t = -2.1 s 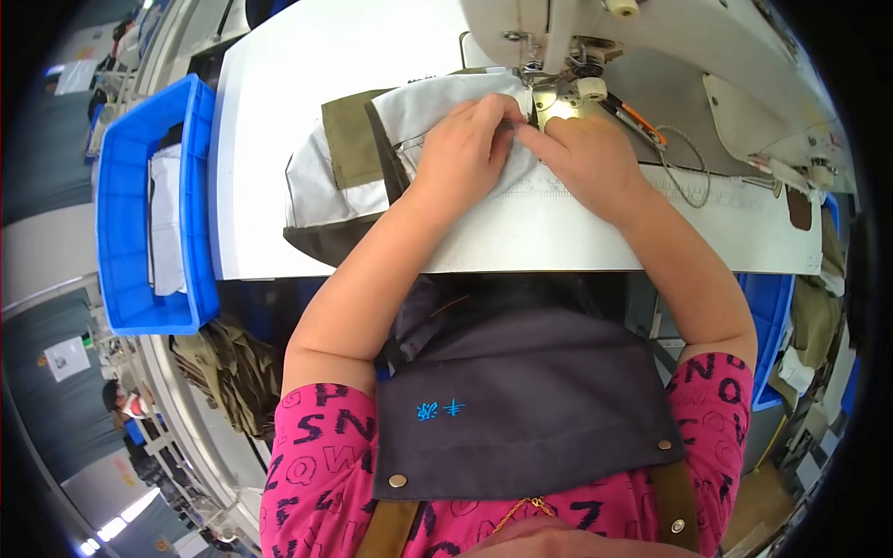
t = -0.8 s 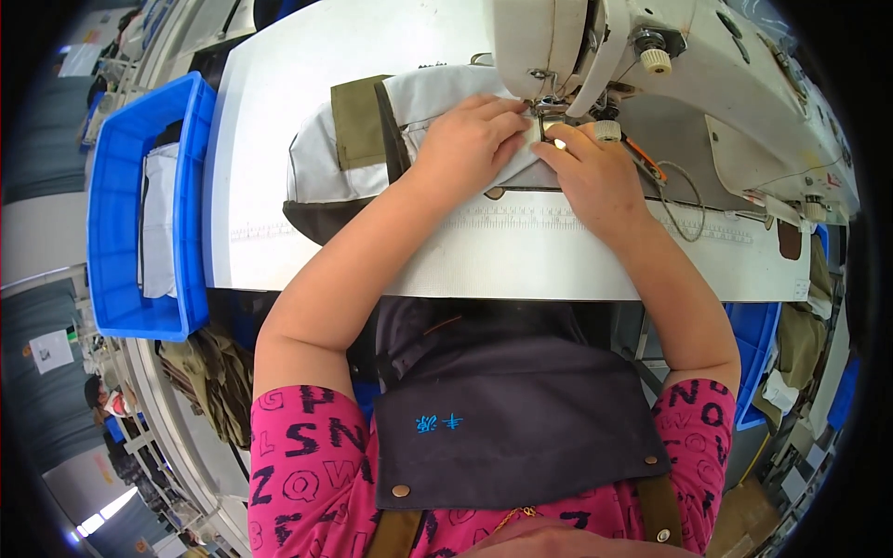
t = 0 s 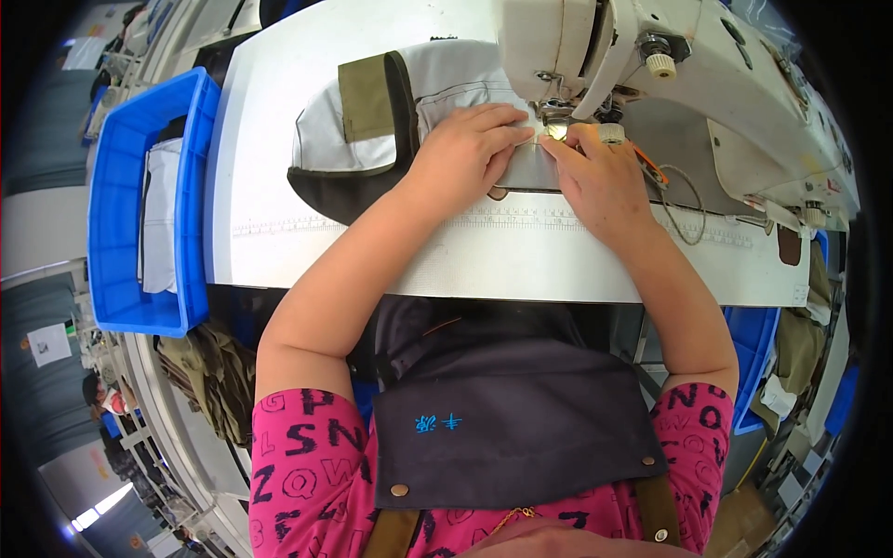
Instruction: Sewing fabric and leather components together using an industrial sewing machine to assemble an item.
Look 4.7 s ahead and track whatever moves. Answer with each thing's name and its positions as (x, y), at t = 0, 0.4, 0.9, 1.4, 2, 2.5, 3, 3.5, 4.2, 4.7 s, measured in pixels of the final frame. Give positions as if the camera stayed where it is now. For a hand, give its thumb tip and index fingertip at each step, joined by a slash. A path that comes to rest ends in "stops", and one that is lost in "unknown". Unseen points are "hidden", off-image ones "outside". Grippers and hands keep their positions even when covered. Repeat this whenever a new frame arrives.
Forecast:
light grey fabric pouch with olive flap: (402, 123) (402, 115) (403, 113) (408, 111) (343, 216) (356, 191) (377, 217) (308, 304) (355, 294) (410, 348)
left hand: (506, 148)/(529, 131) (507, 135)/(529, 120) (504, 137)/(528, 121) (513, 135)/(532, 116) (483, 252)/(488, 206) (400, 181)/(375, 143) (418, 181)/(389, 133) (400, 350)/(411, 342) (273, 231)/(269, 222) (382, 265)/(337, 225)
right hand: (563, 156)/(549, 144) (561, 161)/(548, 147) (566, 162)/(551, 140) (557, 165)/(550, 148) (287, 138)/(291, 134) (491, 217)/(474, 211) (513, 253)/(521, 216) (283, 237)/(280, 205) (385, 240)/(435, 182) (428, 284)/(481, 274)

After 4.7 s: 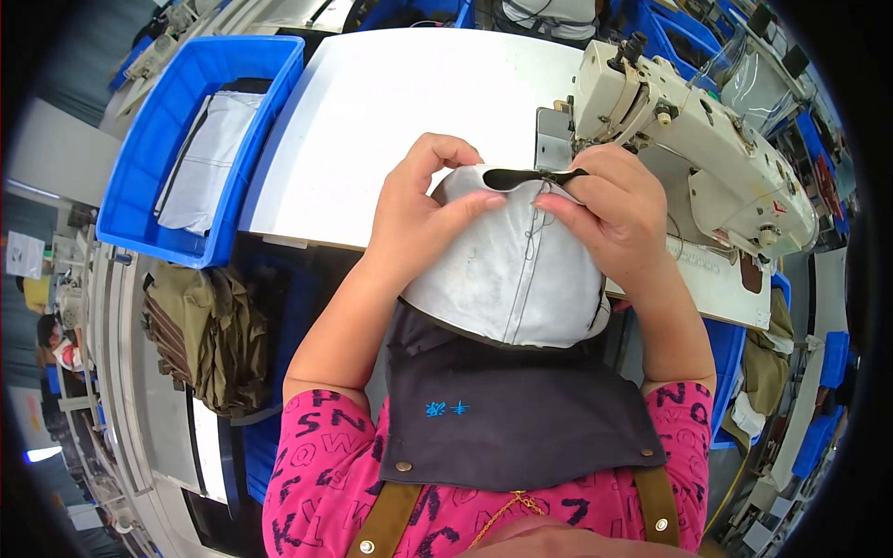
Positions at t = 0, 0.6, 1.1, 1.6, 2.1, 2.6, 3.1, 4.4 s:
light grey fabric pouch with olive flap: (505, 262) (504, 268) (497, 272) (490, 273) (487, 271) (468, 260) (422, 253) (494, 212)
left hand: (495, 200)/(473, 163) (497, 200)/(511, 168) (478, 204)/(465, 185) (484, 193)/(473, 176) (478, 193)/(467, 157) (424, 179)/(421, 174) (365, 159)/(382, 160) (545, 157)/(543, 146)
right hand: (537, 208)/(575, 200) (545, 211)/(565, 195) (549, 204)/(563, 186) (557, 198)/(579, 189) (547, 193)/(560, 178) (505, 188)/(522, 176) (434, 197)/(455, 187) (558, 221)/(563, 190)

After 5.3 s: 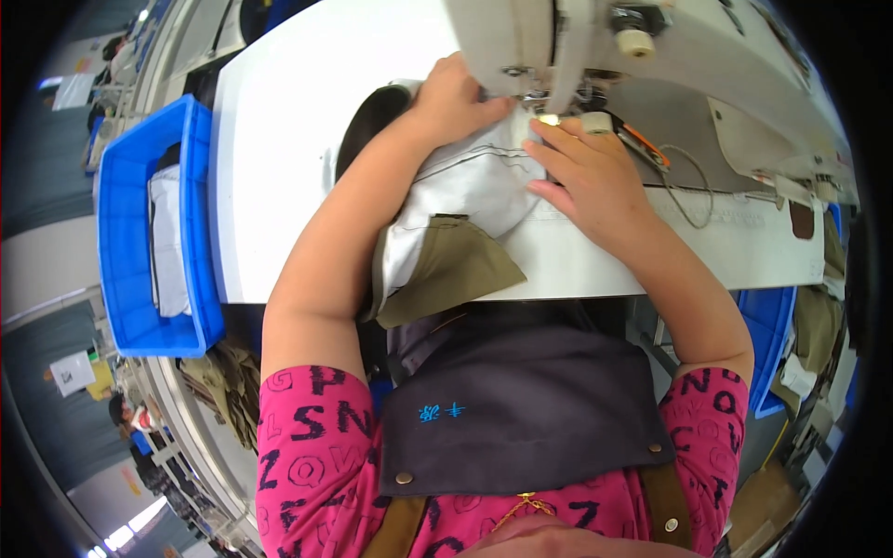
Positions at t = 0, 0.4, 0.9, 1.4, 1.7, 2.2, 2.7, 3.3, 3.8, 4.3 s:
light grey fabric pouch with olive flap: (449, 202) (439, 201) (397, 171) (397, 184) (406, 185) (395, 187) (400, 194) (401, 194) (404, 188) (405, 180)
left hand: (512, 110)/(514, 86) (436, 120)/(433, 86) (472, 151)/(476, 138) (487, 156)/(493, 149) (500, 157)/(501, 149) (494, 165)/(512, 155) (490, 167)/(506, 158) (489, 162)/(508, 146) (493, 168)/(514, 152) (501, 173)/(519, 153)
right hand: (538, 190)/(533, 148) (505, 187)/(517, 166) (506, 174)/(515, 170) (555, 149)/(556, 152) (564, 157)/(565, 160) (539, 197)/(524, 188) (542, 200)/(540, 194) (546, 197)/(541, 188) (553, 198)/(538, 185) (556, 205)/(539, 187)

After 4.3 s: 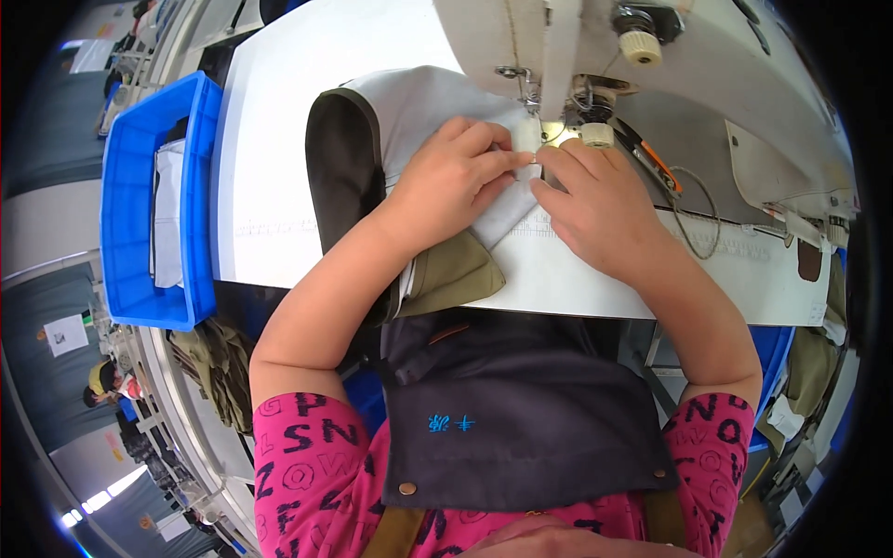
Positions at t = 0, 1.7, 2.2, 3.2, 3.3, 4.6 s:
light grey fabric pouch with olive flap: (405, 174) (404, 146) (404, 141) (402, 101) (402, 101) (373, 184)
left hand: (504, 176)/(525, 157) (515, 172)/(511, 154) (493, 189)/(531, 155) (493, 134)/(523, 111) (494, 134)/(524, 111) (379, 128)/(378, 129)
right hand: (558, 215)/(542, 195) (547, 168)/(543, 160) (560, 178)/(551, 168) (561, 161)/(546, 139) (561, 162)/(546, 139) (536, 166)/(541, 132)

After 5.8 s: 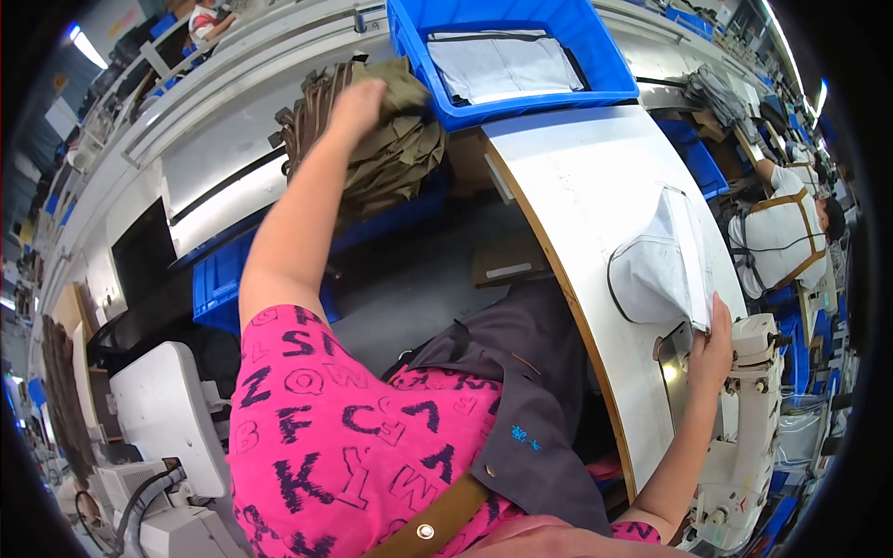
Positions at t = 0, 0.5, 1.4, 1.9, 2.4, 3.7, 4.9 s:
light grey fabric pouch with olive flap: (664, 268) (671, 270) (741, 315) (741, 315) (738, 284) (715, 318) (721, 298)
olive fabric pouch with brown zipper: (374, 109) outside (672, 235) (673, 259) (644, 277) (625, 308) (637, 294)
left hand: (390, 83)/(383, 81) outside (663, 248)/(669, 244) (696, 272)/(700, 279) (699, 299)/(703, 303) (662, 352)/(663, 340) (674, 348)/(694, 338)
right hand: (706, 334)/(718, 300) (693, 339)/(723, 304) (681, 295)/(696, 277) (703, 351)/(697, 346) (680, 313)/(681, 298) (652, 379)/(660, 370) (664, 376)/(674, 368)

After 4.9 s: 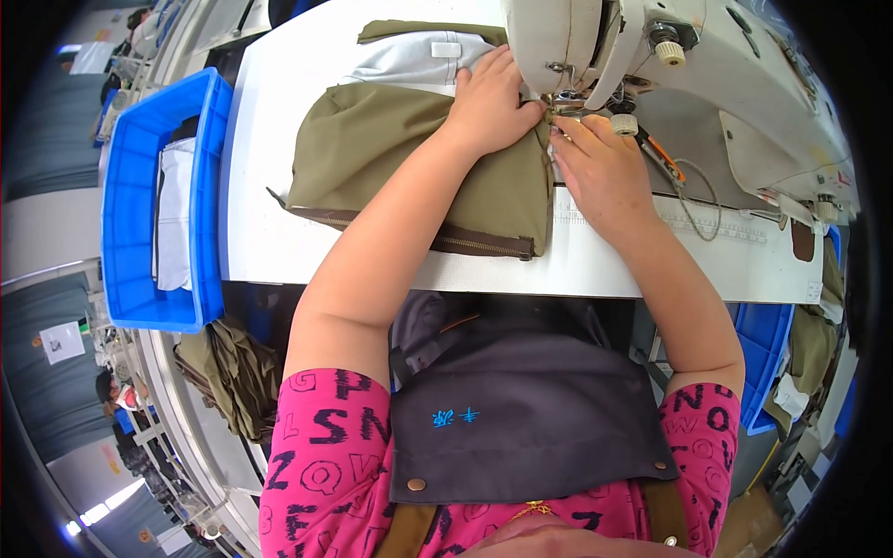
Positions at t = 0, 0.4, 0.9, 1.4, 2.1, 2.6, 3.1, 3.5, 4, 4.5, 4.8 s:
light grey fabric pouch with olive flap: (419, 61) (416, 64) (418, 58) (422, 58) (399, 58) (339, 278) (365, 257) (263, 241) (385, 241) (373, 336) (363, 341)
olive fabric pouch with brown zipper: (416, 167) (417, 166) (417, 157) (414, 157) (413, 151) (341, 254) (322, 272) (238, 254) (315, 158) (330, 172) (319, 170)
left hand: (535, 112)/(535, 69) (536, 109)/(534, 69) (527, 97)/(533, 63) (528, 99)/(537, 66) (536, 94)/(537, 64) (362, 153)/(376, 126) (231, 204)/(234, 200) (144, 214)/(150, 206) (386, 189)/(380, 179) (418, 220)/(409, 212) (376, 162)/(408, 127)
right hand: (562, 157)/(557, 135) (563, 158)/(557, 134) (563, 152)/(557, 133) (565, 157)/(557, 139) (567, 155)/(559, 135) (487, 163)/(474, 140) (334, 129)/(330, 112) (259, 105)/(263, 93) (488, 121)/(495, 96) (430, 154)/(446, 152) (475, 134)/(488, 133)

